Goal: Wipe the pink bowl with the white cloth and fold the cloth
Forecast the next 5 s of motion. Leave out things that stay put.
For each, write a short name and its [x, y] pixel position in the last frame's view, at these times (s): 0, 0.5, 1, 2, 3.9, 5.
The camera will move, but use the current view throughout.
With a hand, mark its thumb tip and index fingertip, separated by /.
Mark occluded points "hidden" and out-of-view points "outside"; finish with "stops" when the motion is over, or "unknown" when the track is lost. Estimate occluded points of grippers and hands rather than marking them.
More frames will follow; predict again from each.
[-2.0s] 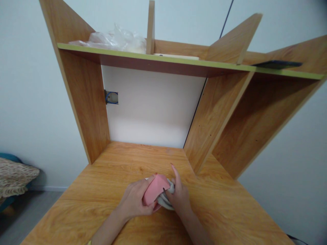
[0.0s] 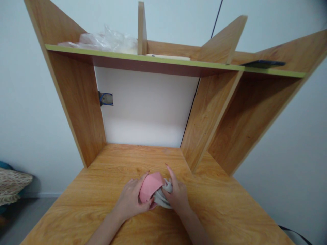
pink hexagonal bowl: [151, 186] [153, 179] [155, 186] [140, 171] hidden [182, 169]
white cloth: [162, 196] [162, 193] [164, 196] [155, 193] stops
left hand: [151, 199]/[148, 173] [155, 200]/[147, 169] [149, 203]/[151, 175] [132, 172]/[134, 174] [140, 191]/[148, 188] [151, 186]/[152, 186]
right hand: [163, 185]/[167, 166] [168, 178]/[172, 165] [167, 183]/[171, 166] [159, 181]/[167, 167] unknown

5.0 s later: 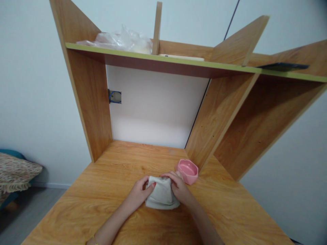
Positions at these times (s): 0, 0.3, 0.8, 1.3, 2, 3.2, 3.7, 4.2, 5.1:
white cloth: [161, 193] [164, 190] [165, 189] [161, 191] [161, 191] [159, 191] [162, 197] [174, 197] [196, 198]
left hand: [156, 185]/[157, 185] [154, 183]/[154, 182] [153, 184]/[154, 184] [151, 189]/[153, 181] [149, 181]/[152, 179] [142, 181]/[147, 172] [142, 186]/[150, 176] [144, 186]/[151, 179] [145, 186]/[150, 175]
right hand: [172, 184]/[162, 179] [175, 181]/[172, 180] [176, 181]/[172, 178] [171, 182]/[168, 180] [173, 182]/[171, 184] [173, 182]/[178, 186] [178, 198]/[184, 201] unknown

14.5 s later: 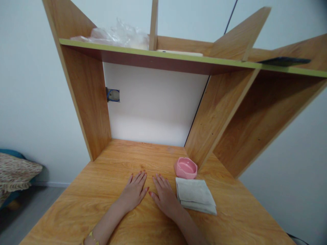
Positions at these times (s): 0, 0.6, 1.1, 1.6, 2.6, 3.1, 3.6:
pink hexagonal bowl: [186, 168] [185, 167] [186, 167] [154, 179] [114, 159] [112, 159] [116, 159]
right hand: [153, 193]/[153, 179] [195, 167]/[198, 163] [195, 170]/[194, 165] [166, 177]/[162, 168] [153, 183]/[155, 171] [155, 183]/[156, 170] [166, 175]/[165, 166]

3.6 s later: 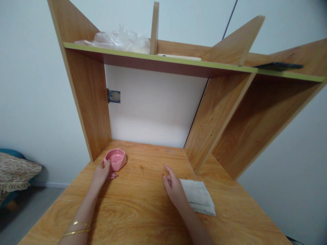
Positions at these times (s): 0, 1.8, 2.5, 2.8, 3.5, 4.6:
white cloth: [196, 196] hidden [107, 181] stops
right hand: [165, 176]/[165, 167] [177, 186]/[172, 179] [175, 186]/[170, 178] [165, 185]/[160, 177] [155, 190]/[158, 176] [156, 190]/[158, 175]

